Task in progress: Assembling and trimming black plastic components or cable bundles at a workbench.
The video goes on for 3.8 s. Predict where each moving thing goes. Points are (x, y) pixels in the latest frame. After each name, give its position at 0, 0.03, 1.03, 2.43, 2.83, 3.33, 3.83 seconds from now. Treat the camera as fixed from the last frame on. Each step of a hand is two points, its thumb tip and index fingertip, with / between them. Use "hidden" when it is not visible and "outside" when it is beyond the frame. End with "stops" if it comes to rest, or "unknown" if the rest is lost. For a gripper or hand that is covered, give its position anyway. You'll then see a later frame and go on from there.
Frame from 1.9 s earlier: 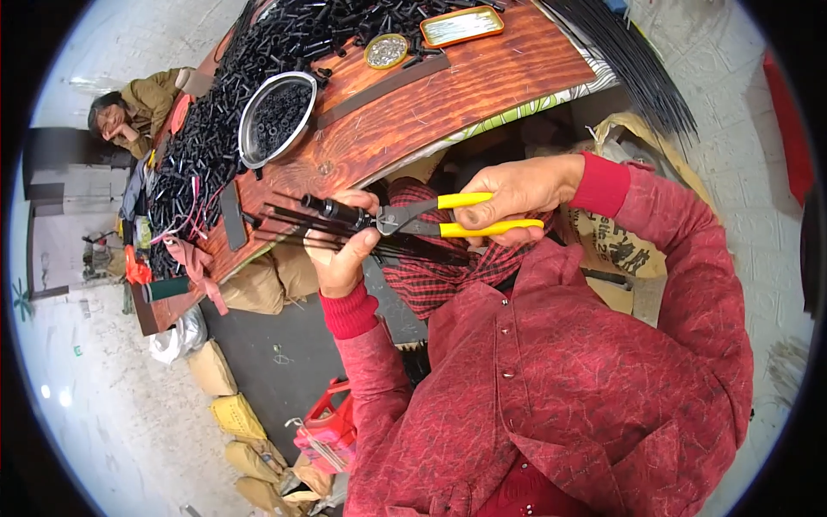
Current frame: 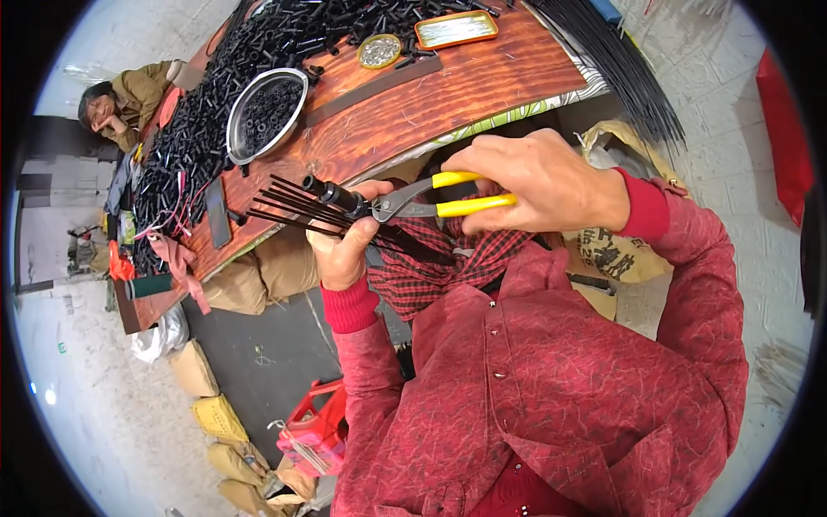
black umbrella rib assembly: (358, 221) (359, 219) (358, 219) (359, 201) (357, 206) (357, 203) (351, 208)
yellow-handled cutting pliers: (437, 196) (438, 193) (448, 201) (430, 177) (425, 184) (423, 183) (418, 184)
left hand: (374, 221)/(365, 189) (375, 220)/(367, 188) (374, 222)/(373, 183) (359, 197)/(370, 172) (346, 197)/(362, 175) (345, 198)/(356, 172) (342, 198)/(348, 174)
right hand: (473, 224)/(460, 176) (474, 221)/(458, 170) (477, 218)/(472, 220) (464, 188)/(451, 192) (452, 193)/(443, 197) (445, 189)/(434, 194) (443, 192)/(429, 197)

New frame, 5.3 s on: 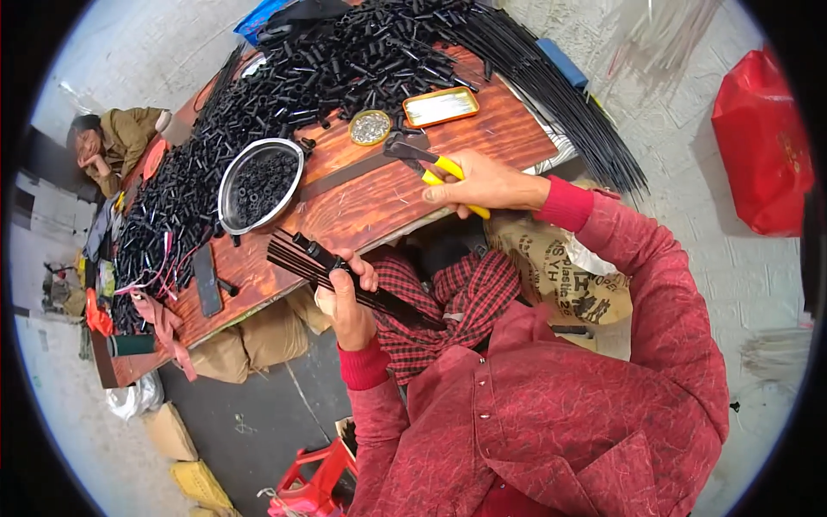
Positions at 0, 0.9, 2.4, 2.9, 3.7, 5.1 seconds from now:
black umbrella rib assembly: (344, 278) (331, 263) (352, 274) stops
yellow-handled cutting pliers: (435, 169) (372, 131) (374, 216) (379, 222) (380, 220) (371, 226)
left hand: (335, 272)/(344, 252) (318, 253)/(329, 239) (344, 263)/(351, 240) (351, 265)/(355, 241) (353, 263)/(356, 240) (356, 260)/(352, 239)
right hand: (424, 197)/(436, 195) (380, 127)/(375, 124) (360, 240)/(369, 255) (363, 249)/(367, 260) (365, 246)/(364, 256) (361, 244)/(377, 238)

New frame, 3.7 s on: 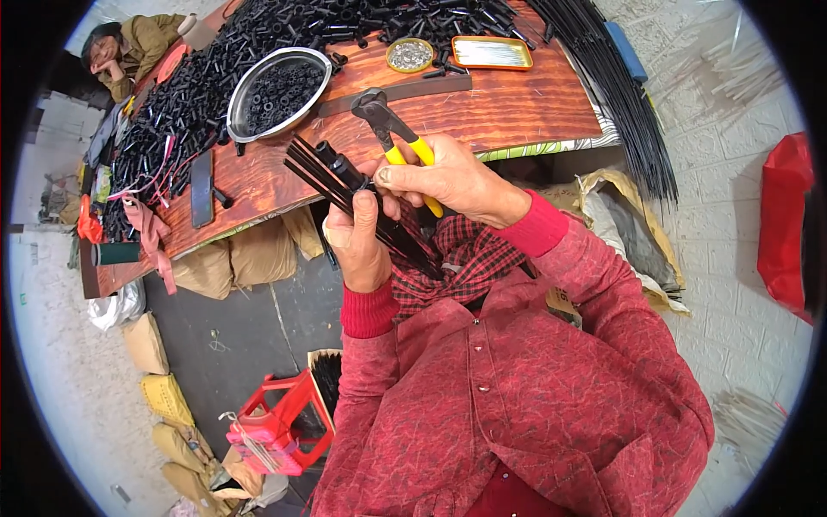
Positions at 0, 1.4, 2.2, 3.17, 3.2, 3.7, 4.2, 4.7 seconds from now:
yellow-handled cutting pliers: (406, 149) (392, 154) (402, 142) (439, 177) (441, 181) (433, 181) (435, 179) (443, 168)
left hand: (363, 191)/(372, 167) (367, 188)/(368, 165) (364, 185)/(370, 161) (346, 190)/(360, 161) (348, 189)/(361, 161) (356, 185)/(366, 163) (363, 183)/(373, 162) (374, 177)/(380, 161)
right hand: (382, 174)/(377, 186) (377, 171)/(396, 169) (378, 169)/(382, 181) (427, 187)/(419, 194) (432, 192)/(423, 197) (436, 196)/(425, 198) (439, 194)/(440, 192) (459, 173)/(455, 158)

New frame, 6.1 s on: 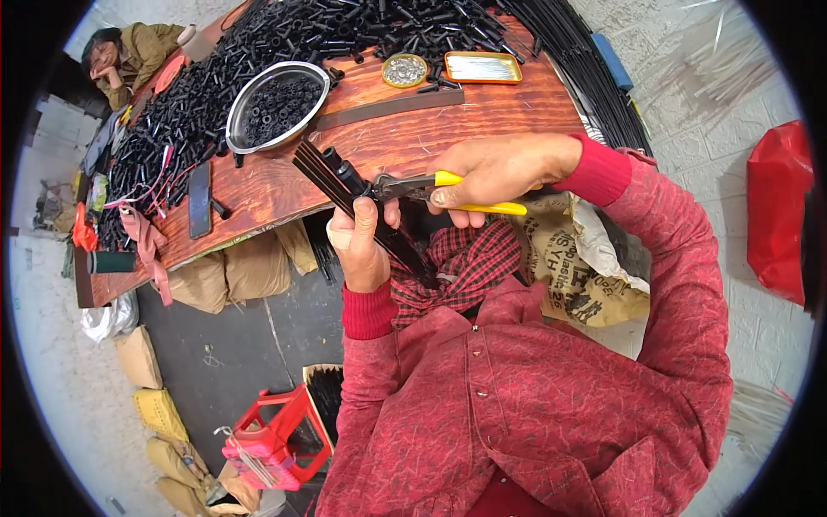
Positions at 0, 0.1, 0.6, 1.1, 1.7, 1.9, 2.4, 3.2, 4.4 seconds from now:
yellow-handled cutting pliers: (439, 189) (435, 189) (400, 188) (416, 177) (415, 178) (413, 182) (415, 186) (420, 198) (420, 187)
left hand: (360, 198)/(378, 178) (358, 196)/(375, 176) (337, 185)/(345, 165) (329, 196)/(343, 166) (341, 196)/(354, 178) (349, 198)/(358, 176) (326, 199)/(346, 171) (370, 213)/(341, 173) (379, 205)/(346, 168)
right hand: (435, 205)/(445, 217) (431, 203)/(445, 214) (408, 193)/(408, 177) (414, 196)/(425, 180) (426, 198)/(433, 182) (425, 198)/(432, 184) (412, 202)/(422, 211) (422, 215)/(434, 225) (433, 206)/(439, 197)

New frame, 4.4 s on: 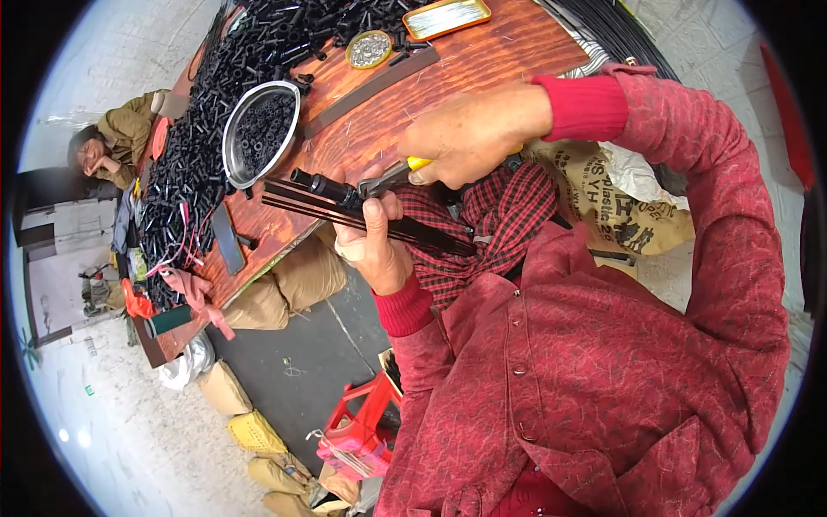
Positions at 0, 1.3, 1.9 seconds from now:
yellow-handled cutting pliers: (413, 165) (422, 181) (419, 178)
left hand: (372, 200)/(335, 172) (362, 219)/(347, 182) (373, 210)/(348, 182)
right hand: (432, 182)/(437, 169) (422, 196)/(445, 202) (426, 194)/(458, 197)

